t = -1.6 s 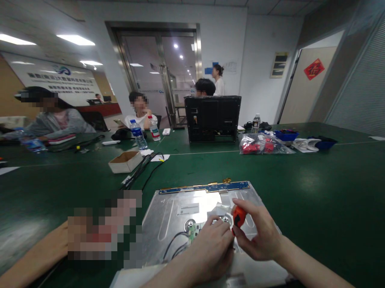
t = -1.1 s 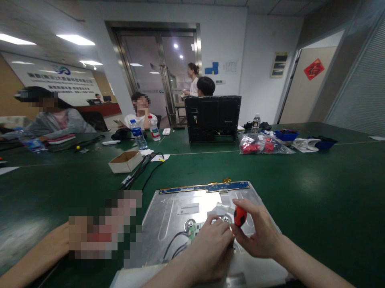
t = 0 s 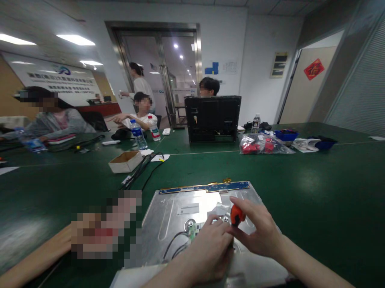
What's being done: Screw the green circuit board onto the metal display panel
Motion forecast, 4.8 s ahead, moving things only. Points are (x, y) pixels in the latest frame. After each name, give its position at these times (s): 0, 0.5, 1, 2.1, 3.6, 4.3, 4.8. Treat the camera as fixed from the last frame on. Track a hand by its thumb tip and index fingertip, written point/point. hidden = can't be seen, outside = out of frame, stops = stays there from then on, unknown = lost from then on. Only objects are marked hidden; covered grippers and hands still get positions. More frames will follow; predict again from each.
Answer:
right hand: (232, 224)/(229, 200) (232, 222)/(228, 200) (233, 220)/(228, 199) (240, 224)/(230, 199) (239, 225)/(232, 204) (231, 223)/(228, 201) (234, 222)/(229, 199)

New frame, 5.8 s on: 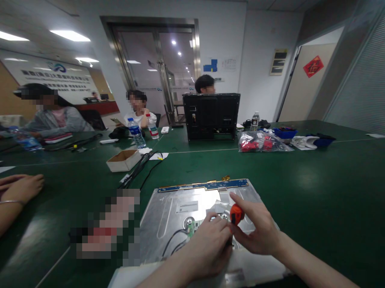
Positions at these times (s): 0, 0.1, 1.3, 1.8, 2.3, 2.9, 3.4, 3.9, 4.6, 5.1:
right hand: (235, 220)/(230, 193) (235, 220)/(229, 194) (236, 220)/(229, 199) (233, 219)/(228, 202) (231, 221)/(228, 201) (234, 221)/(233, 201) (232, 223)/(230, 203) stops

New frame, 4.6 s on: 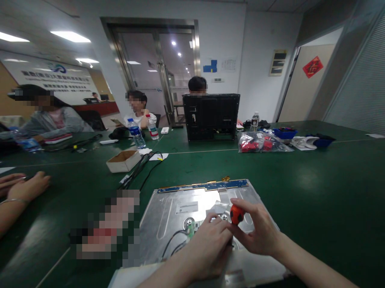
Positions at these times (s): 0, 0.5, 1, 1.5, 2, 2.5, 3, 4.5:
right hand: (233, 222)/(230, 203) (232, 221)/(229, 202) (236, 222)/(230, 202) (240, 225)/(239, 205) (240, 224)/(237, 205) (238, 225)/(235, 207) (237, 224)/(234, 205) (236, 223)/(233, 202)

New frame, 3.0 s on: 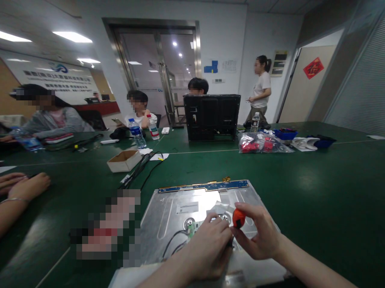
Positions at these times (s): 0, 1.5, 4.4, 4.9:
metal display panel: (201, 228) (201, 228) (293, 214) (302, 211)
green circuit board: (192, 233) (192, 233) (302, 219) (313, 215)
left hand: (229, 252)/(235, 247) (228, 253)/(234, 248) (275, 280)/(257, 231) (287, 273)/(269, 228)

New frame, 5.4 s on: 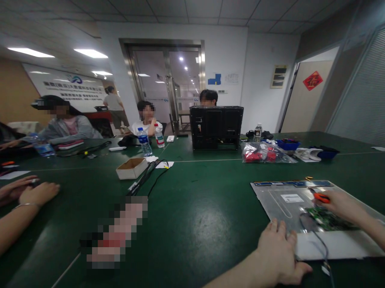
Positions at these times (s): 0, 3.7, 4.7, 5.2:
orange and black screwdriver: (322, 198) (315, 208) hidden hidden
metal display panel: (322, 215) (344, 200) (251, 232) (227, 239)
green circuit board: (330, 218) (354, 211) (259, 238) (235, 248)
left hand: (313, 275)/(292, 231) outside/(232, 259) (207, 228)/(208, 215) (199, 234)/(196, 217)
right hand: (316, 196)/(317, 200) (311, 207)/(318, 219) unknown

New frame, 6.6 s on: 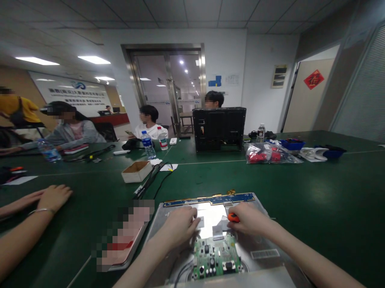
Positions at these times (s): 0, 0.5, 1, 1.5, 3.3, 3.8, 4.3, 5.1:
orange and black screwdriver: (234, 218) (235, 223) (237, 225) (237, 225) (237, 225) (238, 223) (238, 223) (200, 217)
left hand: (196, 218)/(193, 224) (198, 226)/(194, 231) (191, 238)/(193, 236) (192, 236)/(194, 238) (201, 232)/(194, 238) unknown
right hand: (231, 227)/(234, 226) (235, 226)/(232, 227) (237, 229)/(235, 228) (239, 229)/(237, 229) (232, 233)/(238, 234) (236, 226)/(236, 227) (237, 226)/(235, 228) (198, 224)/(198, 222)

